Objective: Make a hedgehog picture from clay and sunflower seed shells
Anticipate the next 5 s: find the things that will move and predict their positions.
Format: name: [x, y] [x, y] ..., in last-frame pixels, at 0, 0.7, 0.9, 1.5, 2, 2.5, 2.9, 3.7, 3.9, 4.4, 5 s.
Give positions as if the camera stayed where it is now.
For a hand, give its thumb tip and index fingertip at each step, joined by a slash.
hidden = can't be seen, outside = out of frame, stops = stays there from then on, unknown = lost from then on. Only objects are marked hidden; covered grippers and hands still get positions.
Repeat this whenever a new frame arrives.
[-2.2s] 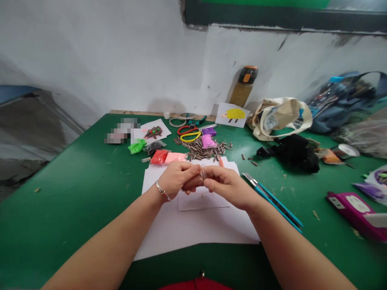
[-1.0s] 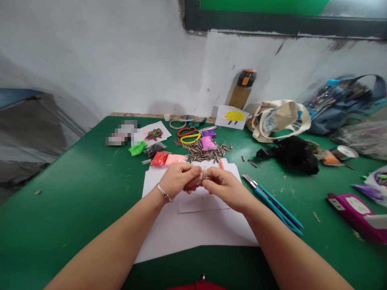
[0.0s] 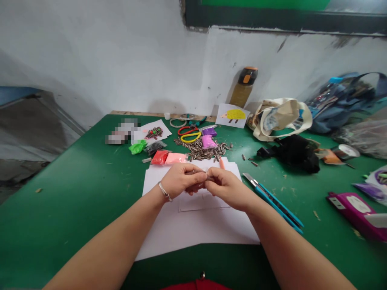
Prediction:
clear plastic packet of brown clay: [197, 181] [191, 168] [188, 162] [188, 164] [189, 161] [197, 171] [198, 176] stops
left hand: [209, 175]/[204, 184] [198, 157]/[192, 172] [194, 160]/[195, 160] [191, 166]/[194, 158] [194, 164]/[195, 158] [202, 168]/[198, 176] [202, 169]/[196, 182] [203, 164]/[195, 178] [205, 166]/[196, 180] [207, 169]/[203, 177] [207, 174]/[206, 174]
right hand: [207, 184]/[211, 187] [216, 164]/[217, 165] [223, 157]/[220, 164] [218, 164]/[216, 161] [219, 163]/[218, 160] [211, 168]/[209, 171] [212, 172]/[210, 170] [202, 180]/[197, 174] [202, 180]/[200, 181] [204, 180]/[201, 177] [203, 181]/[211, 184]

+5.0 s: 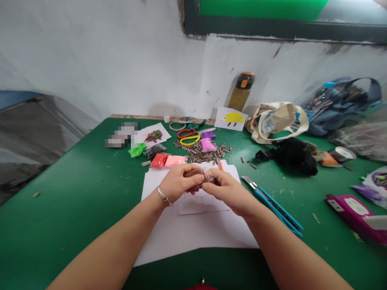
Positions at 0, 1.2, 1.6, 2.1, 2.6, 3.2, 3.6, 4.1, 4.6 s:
clear plastic packet of brown clay: [197, 177] [196, 175] [196, 173] [193, 173] [195, 175] [184, 160] [187, 162] [184, 164] [184, 164]
left hand: [207, 177]/[205, 177] [203, 175]/[203, 174] [203, 173]/[203, 172] [198, 164]/[198, 167] [201, 168]/[201, 169] [186, 157]/[187, 157] [188, 162]/[190, 156] [190, 161]/[211, 163] [182, 158]/[212, 161]
right hand: [202, 184]/[210, 187] [212, 168]/[217, 176] [214, 169]/[221, 167] [220, 164]/[223, 165] [207, 174]/[211, 180] [219, 163]/[220, 172] [214, 169]/[215, 167] [194, 183]/[189, 164] [181, 204]/[191, 164]

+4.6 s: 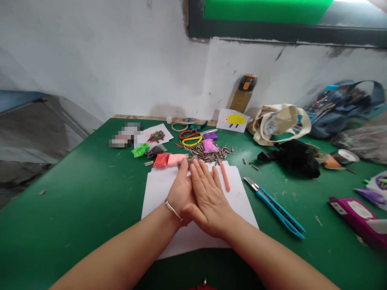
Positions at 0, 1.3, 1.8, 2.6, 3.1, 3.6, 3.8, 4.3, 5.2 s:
left hand: [185, 158]/[214, 161] [208, 171]/[211, 172] [210, 175]/[209, 166] [211, 179]/[209, 177] [210, 176]/[209, 180] [210, 180]/[208, 182] [210, 176]/[209, 181] [208, 176]/[207, 183] [207, 179]/[207, 182]
right hand: [184, 203]/[194, 164] [207, 180]/[203, 171] [211, 176]/[204, 169] [210, 175]/[206, 174] [210, 177]/[206, 178] [210, 180]/[207, 176] [211, 176]/[206, 173] [211, 174]/[206, 179] [207, 180]/[206, 181]

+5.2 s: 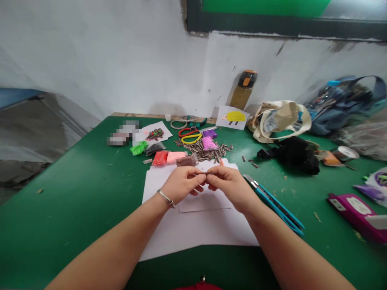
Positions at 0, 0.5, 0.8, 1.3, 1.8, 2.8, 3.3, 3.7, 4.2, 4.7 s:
left hand: [207, 176]/[207, 179] [209, 178]/[207, 182] [207, 175]/[207, 180] [207, 175]/[204, 182] [207, 176]/[205, 180] [208, 178]/[205, 180] [208, 175]/[203, 182] [205, 164]/[209, 181] [208, 176]/[204, 180] [207, 173]/[205, 178]

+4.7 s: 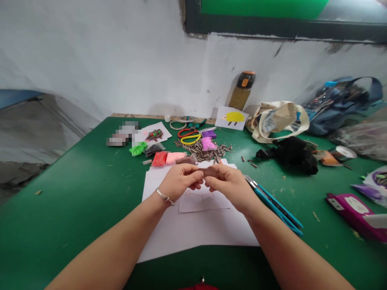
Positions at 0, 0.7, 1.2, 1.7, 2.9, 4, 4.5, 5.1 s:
left hand: [205, 173]/[204, 178] [204, 175]/[206, 178] [208, 174]/[206, 182] [206, 172]/[208, 183] [206, 178]/[208, 179] [207, 183]/[213, 178] [206, 180]/[204, 186] [207, 176]/[207, 180]
right hand: [207, 178]/[204, 175] [207, 177]/[205, 166] [210, 172]/[211, 186] [209, 171]/[210, 180] [209, 179]/[210, 182] [207, 181]/[207, 179] [207, 178]/[205, 176] [207, 182]/[207, 176]

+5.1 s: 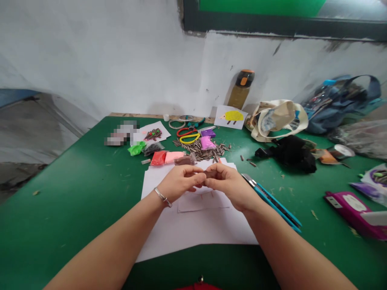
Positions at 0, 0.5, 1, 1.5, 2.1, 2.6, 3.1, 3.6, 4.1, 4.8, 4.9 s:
left hand: [206, 175]/[206, 179] [205, 173]/[205, 182] [204, 170]/[203, 183] [204, 177]/[205, 182] [206, 181]/[206, 185] [206, 181]/[205, 184] [207, 177]/[205, 184] [206, 174]/[201, 186] [209, 177]/[208, 183] [206, 175]/[205, 181] [206, 179]/[206, 178]
right hand: [206, 181]/[206, 175] [204, 182]/[203, 175] [206, 179]/[205, 180] [208, 178]/[209, 186] [209, 183]/[207, 185] [205, 184]/[203, 179] [204, 182]/[204, 181] [205, 182]/[204, 184] [207, 181]/[209, 184] [210, 170]/[208, 185] [208, 176]/[205, 184]

